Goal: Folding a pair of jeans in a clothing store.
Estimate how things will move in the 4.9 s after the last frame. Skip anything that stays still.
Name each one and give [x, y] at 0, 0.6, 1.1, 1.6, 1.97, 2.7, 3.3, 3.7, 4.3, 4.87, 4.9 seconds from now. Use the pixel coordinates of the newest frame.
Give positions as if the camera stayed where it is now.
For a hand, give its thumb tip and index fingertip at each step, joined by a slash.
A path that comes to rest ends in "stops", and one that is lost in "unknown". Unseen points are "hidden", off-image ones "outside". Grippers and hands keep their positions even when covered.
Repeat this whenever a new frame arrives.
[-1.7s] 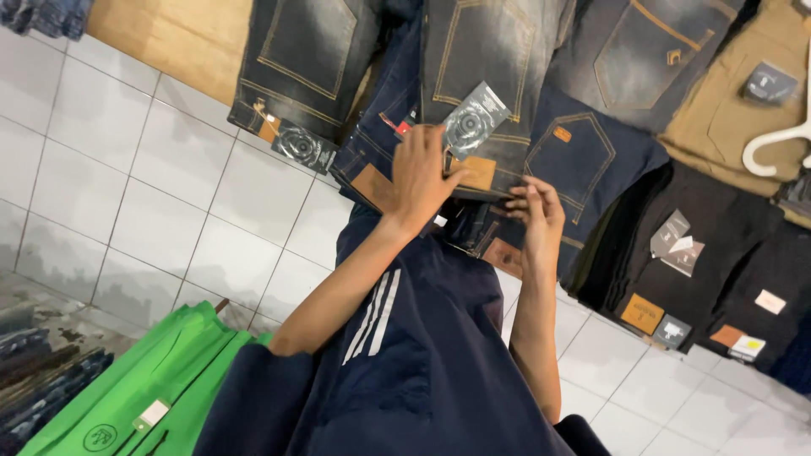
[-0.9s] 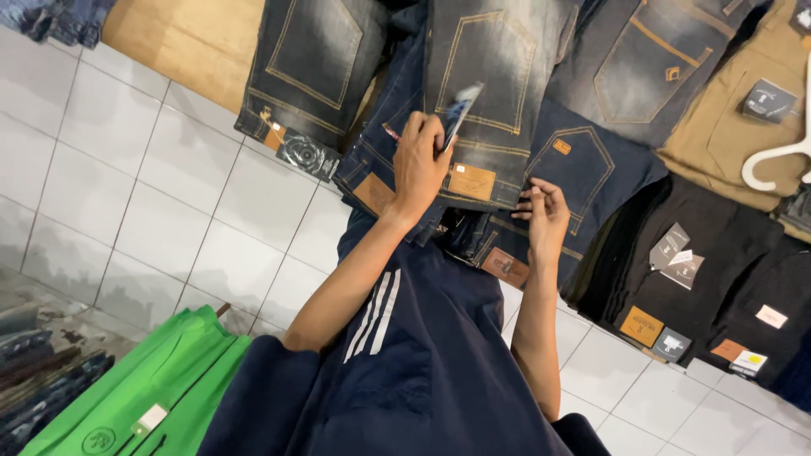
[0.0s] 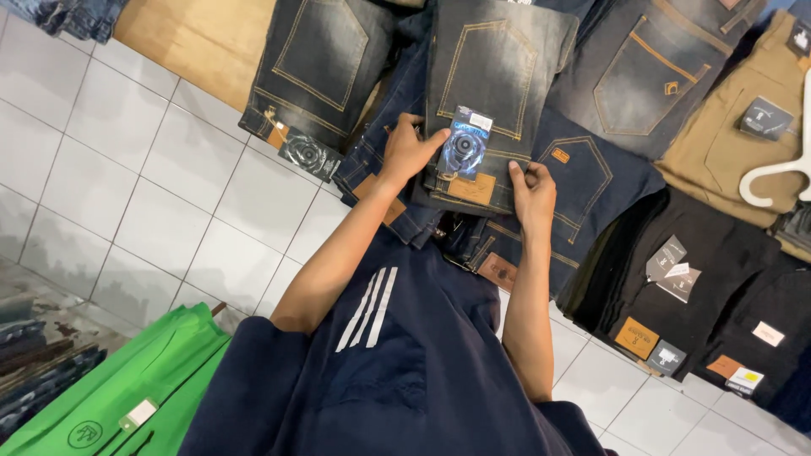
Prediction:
faded black jeans with blue tag: [492, 101] [499, 102] [466, 108] [453, 113] [438, 106] [169, 27] outside outside stops
faded black jeans with elastic cuffs: [321, 63] [321, 63] [321, 63] [321, 63] [321, 63] [321, 63] [321, 63] [321, 63] [342, 49] outside outside
left hand: [449, 136]/[425, 124] [474, 153]/[453, 127] [397, 145]/[374, 123] [386, 180]/[393, 188] [409, 171]/[372, 155] [161, 119]/[157, 116] [201, 66]/[197, 87] [199, 67]/[201, 82] [299, 113]/[286, 98] [243, 123]/[214, 44] [243, 114]/[221, 42]
right hand: [511, 166]/[519, 168] [525, 161]/[524, 164] [484, 147]/[496, 150] [480, 131]/[474, 138] [473, 146]/[480, 148] [303, 41]/[297, 45] [233, 33]/[268, 39] [201, 30]/[249, 29] [357, 144]/[388, 139] [299, 67]/[336, 64] [293, 63]/[330, 62]

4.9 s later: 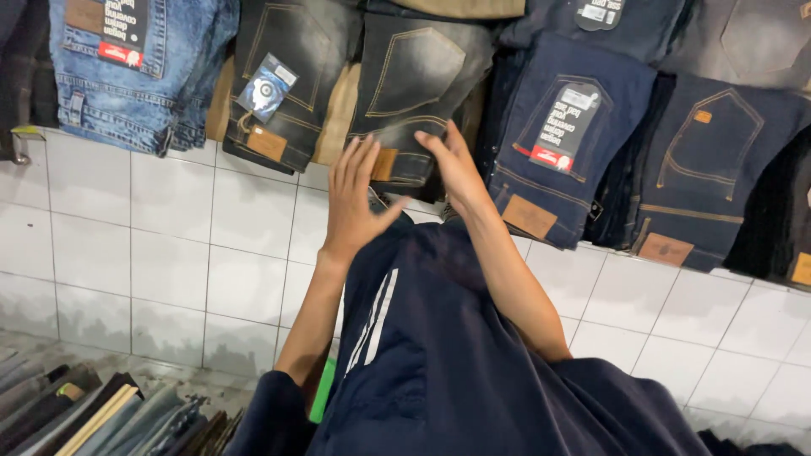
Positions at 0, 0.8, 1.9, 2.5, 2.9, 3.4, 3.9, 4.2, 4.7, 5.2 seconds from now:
faded black jeans with elastic cuffs: [416, 89] [365, 86] [441, 130] [615, 147] [650, 157] [663, 166] [648, 155] [652, 164] [695, 178] [708, 182]
left hand: [399, 197]/[381, 144] [261, 165]/[230, 138] unknown
right hand: [421, 135]/[436, 118] [414, 149]/[434, 121] [683, 208]/[677, 181] outside/[801, 209] outside outside [810, 224]/outside [790, 237]/[806, 242] outside outside/[807, 254]

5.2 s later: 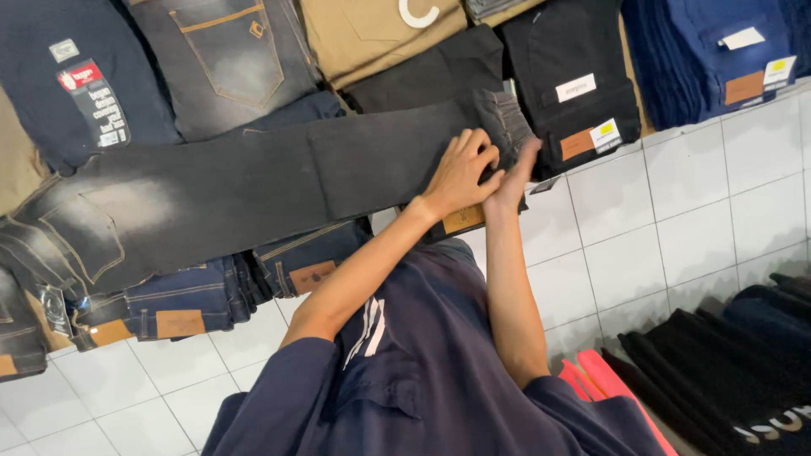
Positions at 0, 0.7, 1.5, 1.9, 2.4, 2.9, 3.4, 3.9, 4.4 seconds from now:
faded black jeans with elastic cuffs: [247, 190] [252, 199] [249, 193] [252, 195] [253, 189] [253, 189] [264, 191] [255, 194] [244, 207]
left hand: [504, 172]/[490, 168] [497, 124]/[498, 111] [495, 119]/[493, 107] [455, 113]/[447, 114] [334, 123]/[318, 129] [207, 135]/[191, 154] [132, 216]/[83, 199] [115, 298]/[149, 285] [106, 286]/[128, 273]
right hand: [539, 150]/[526, 141] [508, 151]/[518, 145] [525, 154]/[528, 147] [529, 155]/[534, 151] [531, 153]/[537, 150] [531, 152]/[536, 151] [538, 157]/[543, 149] [528, 160]/[524, 133] [508, 163]/[506, 147]

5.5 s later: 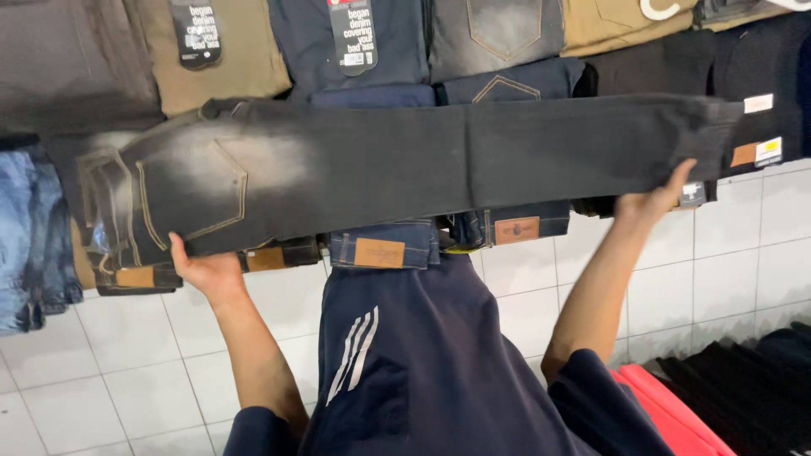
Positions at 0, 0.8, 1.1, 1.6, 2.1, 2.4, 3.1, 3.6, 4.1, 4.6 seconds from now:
faded black jeans with elastic cuffs: [393, 162] [397, 159] [394, 163] [388, 181] [345, 186] [364, 176] [358, 181] [364, 184] [361, 182] [375, 181]
left hand: [178, 233]/[183, 213] [249, 212]/[260, 203] [232, 223]/[248, 210] [199, 243]/[223, 239] [210, 180]/[212, 172] [228, 147]/[241, 138] [220, 144]/[218, 134] [211, 136]/[201, 124] [259, 146]/[245, 127] [304, 159]/[275, 126]
right hand: [689, 162]/[678, 141] [687, 151]/[692, 137] [627, 163]/[608, 154] [630, 178]/[626, 169] [410, 144]/[404, 138] [291, 145]/[289, 127] [292, 140]/[293, 136] [299, 137]/[298, 132] [298, 133]/[298, 130] [409, 159]/[422, 120]

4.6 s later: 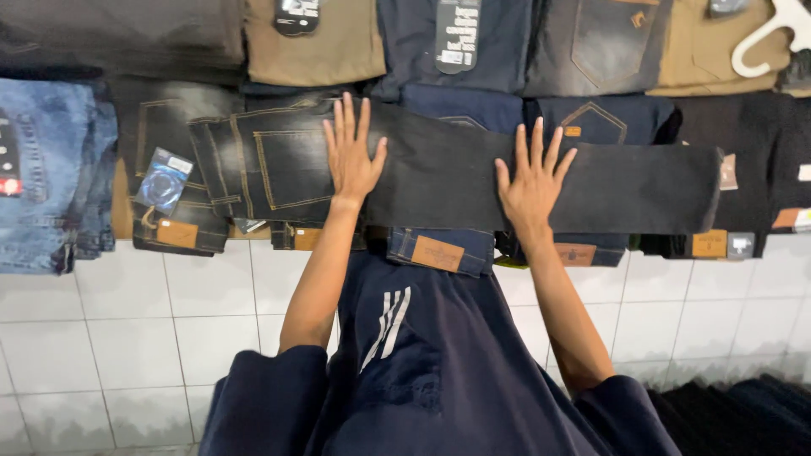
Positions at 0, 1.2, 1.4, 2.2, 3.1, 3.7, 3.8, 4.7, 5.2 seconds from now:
faded black jeans with elastic cuffs: [456, 175] [462, 170] [457, 173] [439, 183] [214, 178] [223, 175] [228, 176] [272, 161] [281, 159]
left hand: [384, 140]/[367, 101] [305, 214]/[284, 226] [312, 208]/[300, 225] [286, 221]/[301, 203] outside [58, 216]/[65, 207] [64, 214]/[73, 206] [159, 222]/[106, 231] [245, 218]/[251, 219]
right hand: [497, 159]/[521, 125] [608, 231]/[606, 232] [603, 222]/[599, 220] [618, 203]/[608, 183] [511, 197]/[506, 180] [505, 185]/[504, 165] [512, 188]/[509, 166] [541, 169]/[559, 165] [537, 167]/[566, 168]

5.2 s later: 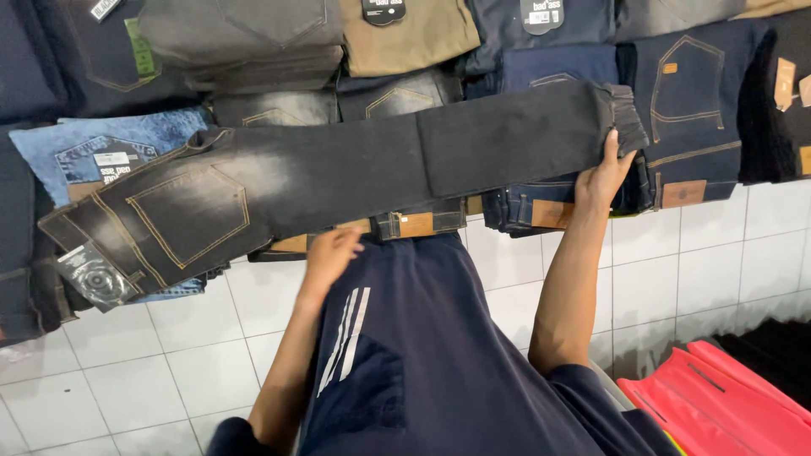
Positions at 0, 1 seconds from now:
left hand: [359, 226]/[357, 227] [584, 119]/[595, 87]
right hand: [614, 133]/[641, 129] [604, 145]/[624, 134]

